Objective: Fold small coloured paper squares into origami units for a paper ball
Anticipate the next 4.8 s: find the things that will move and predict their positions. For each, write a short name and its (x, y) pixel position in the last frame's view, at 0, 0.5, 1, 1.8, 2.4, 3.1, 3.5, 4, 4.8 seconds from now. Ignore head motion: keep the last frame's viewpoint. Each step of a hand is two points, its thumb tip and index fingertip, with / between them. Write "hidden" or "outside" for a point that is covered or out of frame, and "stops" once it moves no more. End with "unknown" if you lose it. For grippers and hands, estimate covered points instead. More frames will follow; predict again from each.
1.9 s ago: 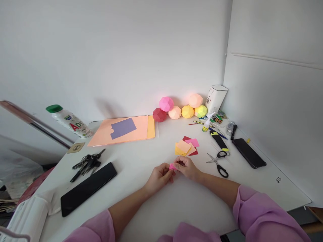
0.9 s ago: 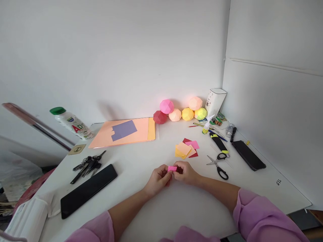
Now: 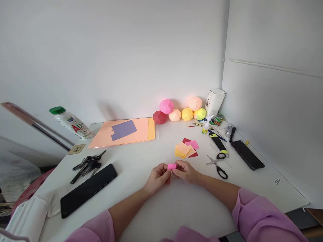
left hand: (172, 169)/(170, 173) (170, 168)/(167, 171) (170, 165)/(169, 171) (170, 164)/(169, 170) (169, 164)/(169, 168) (171, 167)/(172, 162) stops

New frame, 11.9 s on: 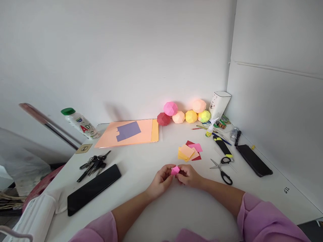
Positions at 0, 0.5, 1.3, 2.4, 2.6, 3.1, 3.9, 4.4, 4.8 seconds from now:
left hand: (175, 175)/(176, 168) (174, 173)/(176, 169) (173, 168)/(172, 171) (175, 172)/(176, 167) (175, 174)/(177, 168) (174, 172)/(175, 166) (175, 174)/(176, 168) (176, 176)/(177, 169) (173, 170)/(177, 166)
right hand: (177, 177)/(178, 177) (176, 177)/(177, 176) (175, 178)/(180, 182) (176, 173)/(176, 175) (177, 173)/(180, 175) (176, 173)/(178, 175) (178, 176)/(181, 176) (180, 177)/(183, 177) (180, 174)/(173, 169)

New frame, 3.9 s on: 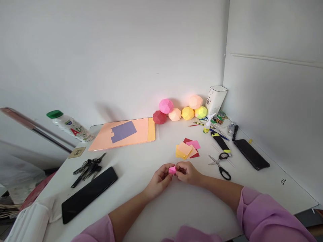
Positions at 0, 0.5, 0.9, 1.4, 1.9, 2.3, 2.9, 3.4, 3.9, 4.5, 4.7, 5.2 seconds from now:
pink folded origami paper: (173, 170) (174, 171) (173, 172) (172, 168) (171, 164) (159, 143) stops
pink paper square: (194, 145) (194, 145) (194, 145) (194, 145) (194, 145) (194, 145) (193, 145) (192, 145) (183, 153) (168, 168) (169, 170) (169, 165)
left hand: (173, 173)/(174, 167) (174, 175)/(175, 167) (171, 169)/(175, 164) (169, 165)/(172, 167) (166, 163)/(168, 164) (171, 167)/(171, 168) (173, 169)/(173, 169) (173, 171)/(173, 171) (174, 171)/(173, 172) (169, 164)/(173, 168) (170, 164)/(173, 173) (170, 164)/(174, 168)
right hand: (177, 175)/(180, 175) (178, 176)/(181, 175) (178, 172)/(171, 168) (176, 168)/(172, 168) (177, 164)/(177, 166) (163, 142)/(162, 145) (185, 140)/(181, 140) (195, 147)/(189, 142) unknown

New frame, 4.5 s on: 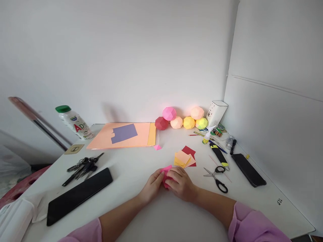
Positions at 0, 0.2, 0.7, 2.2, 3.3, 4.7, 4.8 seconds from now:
right hand: (168, 183)/(166, 187) (169, 183)/(168, 182) (170, 175)/(171, 179) (168, 174)/(170, 175) stops

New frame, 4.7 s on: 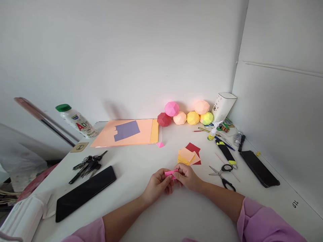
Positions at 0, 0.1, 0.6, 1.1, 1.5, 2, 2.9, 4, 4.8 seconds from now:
left hand: (173, 174)/(173, 176) (173, 174)/(173, 176) (173, 175)/(173, 177) (173, 175)/(173, 177) (174, 176)/(173, 177) (174, 177)/(174, 178) (175, 177)/(173, 183) (174, 177)/(170, 182) (175, 179)/(172, 184)
right hand: (173, 173)/(175, 175) (173, 172)/(175, 175) (174, 172)/(177, 174) (174, 171)/(176, 174) (174, 172)/(177, 174) (174, 172)/(177, 175) (176, 173)/(178, 175) (176, 180)/(175, 178) (173, 177)/(176, 178)

